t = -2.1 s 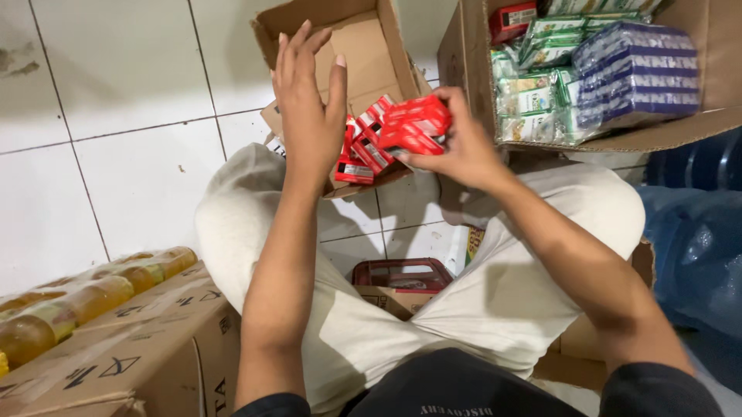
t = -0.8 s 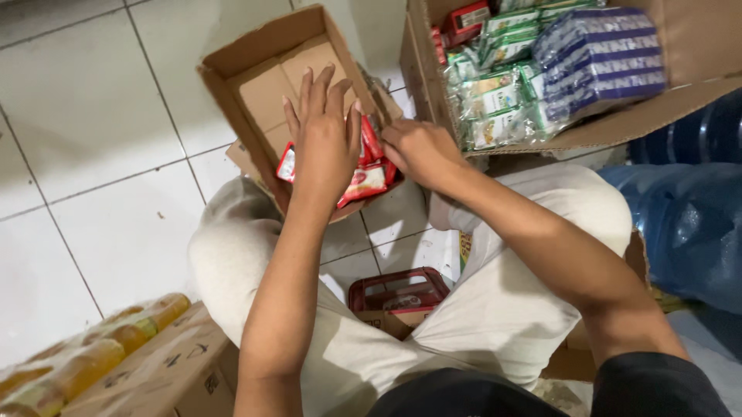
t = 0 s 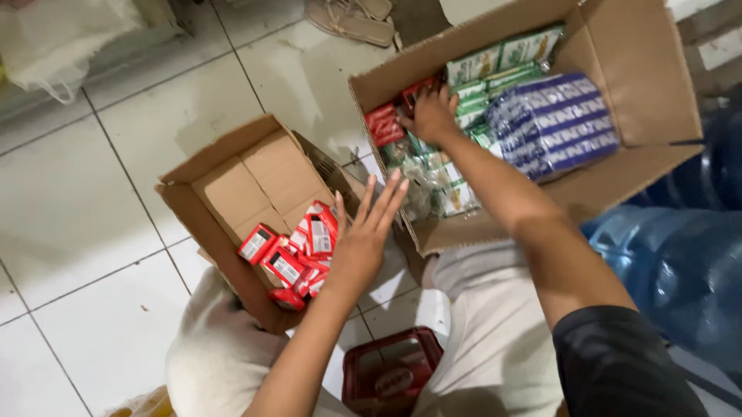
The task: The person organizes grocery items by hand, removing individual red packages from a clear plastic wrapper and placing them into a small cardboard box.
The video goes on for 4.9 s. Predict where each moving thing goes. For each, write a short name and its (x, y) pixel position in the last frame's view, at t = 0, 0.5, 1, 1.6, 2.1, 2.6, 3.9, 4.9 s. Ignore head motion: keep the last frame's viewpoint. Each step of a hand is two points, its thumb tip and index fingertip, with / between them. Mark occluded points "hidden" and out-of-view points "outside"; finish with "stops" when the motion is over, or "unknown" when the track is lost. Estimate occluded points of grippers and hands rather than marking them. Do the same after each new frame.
plastic-wrapped pack of red soap packages: (420, 93) (417, 93) (436, 164) outside outside outside outside outside
left hand: (369, 231)/(403, 182) (371, 228)/(403, 178) (365, 226)/(359, 187) (300, 273)/(280, 236) (317, 277)/(261, 239) (318, 282)/(245, 254) (299, 260)/(253, 243) (295, 255)/(267, 228)
right hand: (399, 117)/(426, 87) (407, 113)/(443, 69) (450, 140)/(487, 88) (327, 270)/(326, 212) (299, 284)/(295, 239) (329, 271)/(308, 236) (316, 249)/(314, 238) (319, 263)/(322, 257)

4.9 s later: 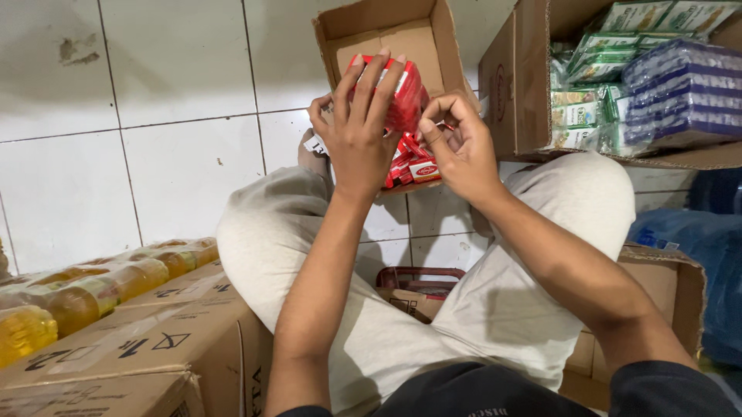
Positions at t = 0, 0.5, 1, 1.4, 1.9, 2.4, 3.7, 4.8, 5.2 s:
plastic-wrapped pack of red soap packages: (392, 93) (387, 99) (409, 106) (419, 111) (419, 115) (401, 114) (409, 112) (407, 131) (417, 139)
left hand: (394, 114)/(397, 59) (393, 114)/(407, 68) (413, 142)/(406, 69) (431, 146)/(430, 108) (418, 147)/(410, 121) (401, 136)/(409, 116) (411, 144)/(396, 101) (413, 156)/(397, 114) (417, 168)/(407, 97)
right hand: (421, 121)/(424, 117) (412, 121)/(419, 126) (421, 138)/(432, 141) (435, 143)/(447, 140) (425, 131)/(445, 104) (428, 128)/(438, 117) (425, 87)/(418, 95) (436, 100)/(426, 103) (430, 116)/(423, 99)

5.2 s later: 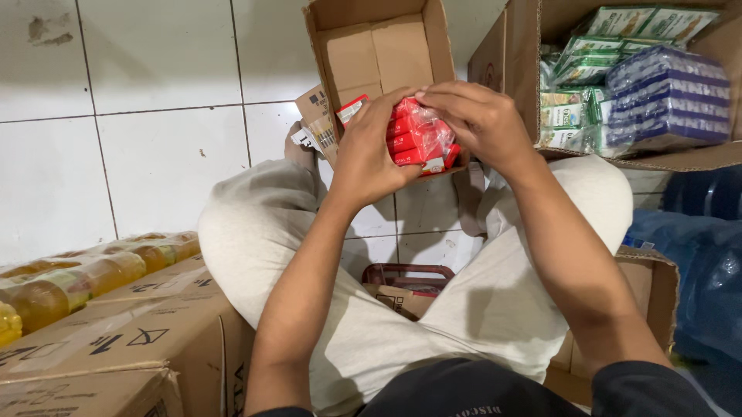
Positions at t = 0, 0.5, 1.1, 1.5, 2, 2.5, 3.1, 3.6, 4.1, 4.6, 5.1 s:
plastic-wrapped pack of red soap packages: (417, 133) (422, 137) (421, 141) (403, 122) (399, 117) (390, 104) (391, 100) (404, 116) (402, 105) (423, 93) (420, 97)
left hand: (416, 163)/(408, 90) (423, 175)/(413, 106) (414, 183)/(416, 108) (411, 158)/(391, 90) (406, 147)/(391, 79) (410, 139)/(377, 65) (406, 129)/(378, 66) (416, 144)/(388, 84) (368, 90)/(409, 107) (413, 129)/(393, 64) (419, 108)/(402, 66)
right hand: (430, 111)/(425, 93) (432, 93)/(429, 97) (434, 98)/(430, 91) (432, 106)/(434, 93) (425, 126)/(428, 110) (419, 133)/(424, 122) (452, 116)/(442, 111) (467, 43)/(456, 53) (400, 139)/(412, 72) (431, 122)/(431, 67) (429, 117)/(422, 75)

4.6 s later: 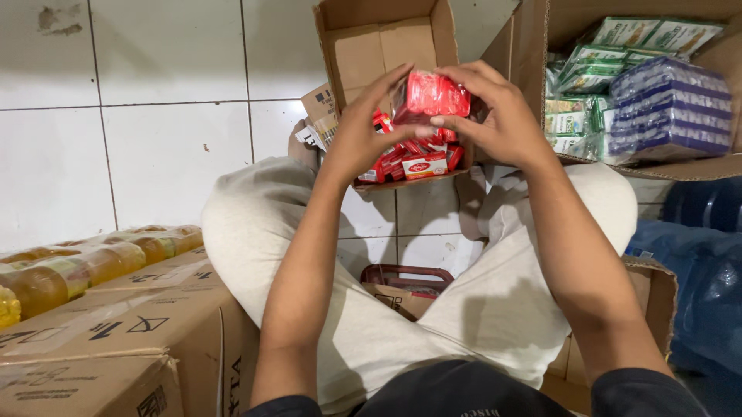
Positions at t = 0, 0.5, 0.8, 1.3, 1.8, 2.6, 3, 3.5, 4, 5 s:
plastic-wrapped pack of red soap packages: (430, 98) (427, 102) (427, 102) (412, 97) (411, 94) (424, 113) (425, 113) (414, 105) (405, 95) (421, 115)
left hand: (419, 133)/(402, 69) (425, 113)/(411, 71) (430, 135)/(413, 76) (419, 118)/(404, 74) (419, 115)/(401, 71) (440, 135)/(420, 64) (442, 137)/(423, 64) (430, 121)/(409, 66) (420, 106)/(397, 66) (415, 144)/(405, 87)
right hand: (437, 127)/(439, 74) (435, 122)/(430, 81) (434, 119)/(426, 97) (407, 147)/(415, 82) (405, 143)/(408, 86) (445, 100)/(443, 91) (452, 91)/(456, 93) (435, 88)/(432, 81) (422, 115)/(421, 68) (415, 133)/(423, 102)

